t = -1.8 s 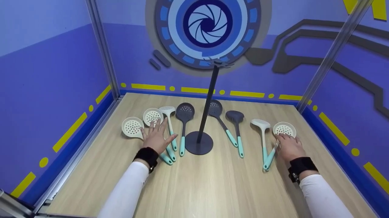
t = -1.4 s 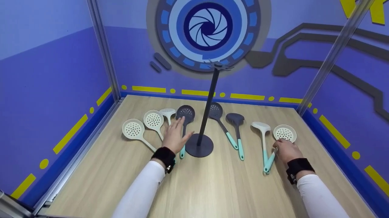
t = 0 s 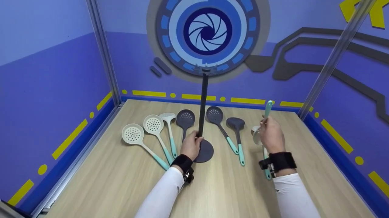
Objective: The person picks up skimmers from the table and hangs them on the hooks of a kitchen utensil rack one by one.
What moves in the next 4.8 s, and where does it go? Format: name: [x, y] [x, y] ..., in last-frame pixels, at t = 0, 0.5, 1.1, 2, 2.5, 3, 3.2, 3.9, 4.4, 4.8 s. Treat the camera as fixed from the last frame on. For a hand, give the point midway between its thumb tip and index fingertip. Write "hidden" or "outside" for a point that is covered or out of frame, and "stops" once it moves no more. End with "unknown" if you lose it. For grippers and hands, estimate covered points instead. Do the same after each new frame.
white skimmer with teal handle: [263, 124] [242, 116] [238, 110] [229, 115] [224, 116] [222, 117] [220, 117] [215, 115] stops
right hand: [264, 122] [240, 114] [239, 106] [230, 110] [226, 113] [223, 116] [220, 119] [219, 120] [236, 128] [251, 138]

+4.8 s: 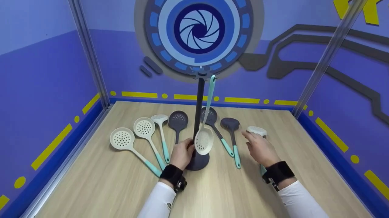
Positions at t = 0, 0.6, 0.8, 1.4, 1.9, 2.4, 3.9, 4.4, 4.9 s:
white skimmer with teal handle: [259, 134] [260, 150] [261, 150] [261, 145] [258, 133] [253, 113] [236, 114] [244, 115] [242, 116]
right hand: [246, 140] [259, 150] [261, 149] [264, 146] [261, 137] [251, 113] [238, 110] stops

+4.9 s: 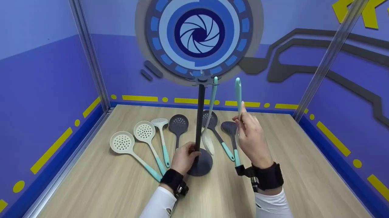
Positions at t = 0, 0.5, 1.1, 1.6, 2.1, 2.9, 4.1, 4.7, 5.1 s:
white skimmer with teal handle: [239, 119] [237, 115] [235, 117] [234, 119] [231, 121] [221, 123] [218, 123] stops
right hand: [241, 114] [239, 115] [236, 118] [234, 120] [231, 122] [221, 126] [217, 126] [218, 126] [225, 121]

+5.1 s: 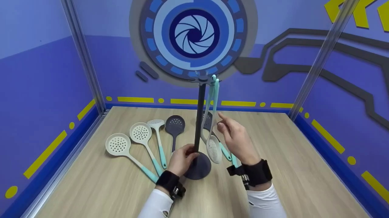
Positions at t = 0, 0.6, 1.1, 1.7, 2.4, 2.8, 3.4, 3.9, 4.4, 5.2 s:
dark gray skimmer with teal handle: [231, 144] [231, 144] [231, 144] [231, 144] [238, 136] [242, 125] [246, 119] [247, 118] [244, 118] [242, 118]
right hand: [221, 121] [231, 126] [235, 144] [233, 148] [240, 140] [245, 125] [251, 111] [249, 111] [247, 111] [243, 117]

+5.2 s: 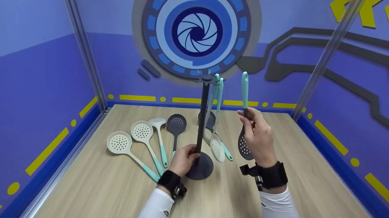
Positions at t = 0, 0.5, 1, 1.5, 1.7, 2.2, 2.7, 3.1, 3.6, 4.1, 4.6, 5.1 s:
dark gray skimmer with teal handle: [246, 117] [242, 118] [239, 119] [237, 120] [236, 120] [234, 123] [231, 124] [230, 124] [228, 126] [227, 127] [223, 129] [218, 130]
right hand: [245, 116] [242, 116] [240, 117] [237, 118] [236, 118] [234, 121] [231, 122] [229, 122] [228, 124] [226, 125] [223, 126] [218, 127]

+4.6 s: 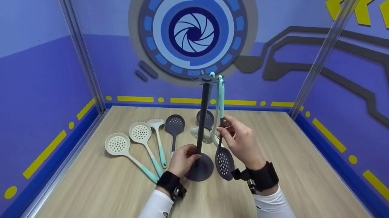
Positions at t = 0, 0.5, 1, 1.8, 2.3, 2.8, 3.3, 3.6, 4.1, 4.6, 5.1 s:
dark gray skimmer with teal handle: [221, 128] [216, 129] [213, 127] stops
right hand: [221, 126] [216, 127] [214, 126] [214, 125] [214, 125] [214, 125] [219, 121] [229, 117] [235, 122] [233, 130] [229, 139]

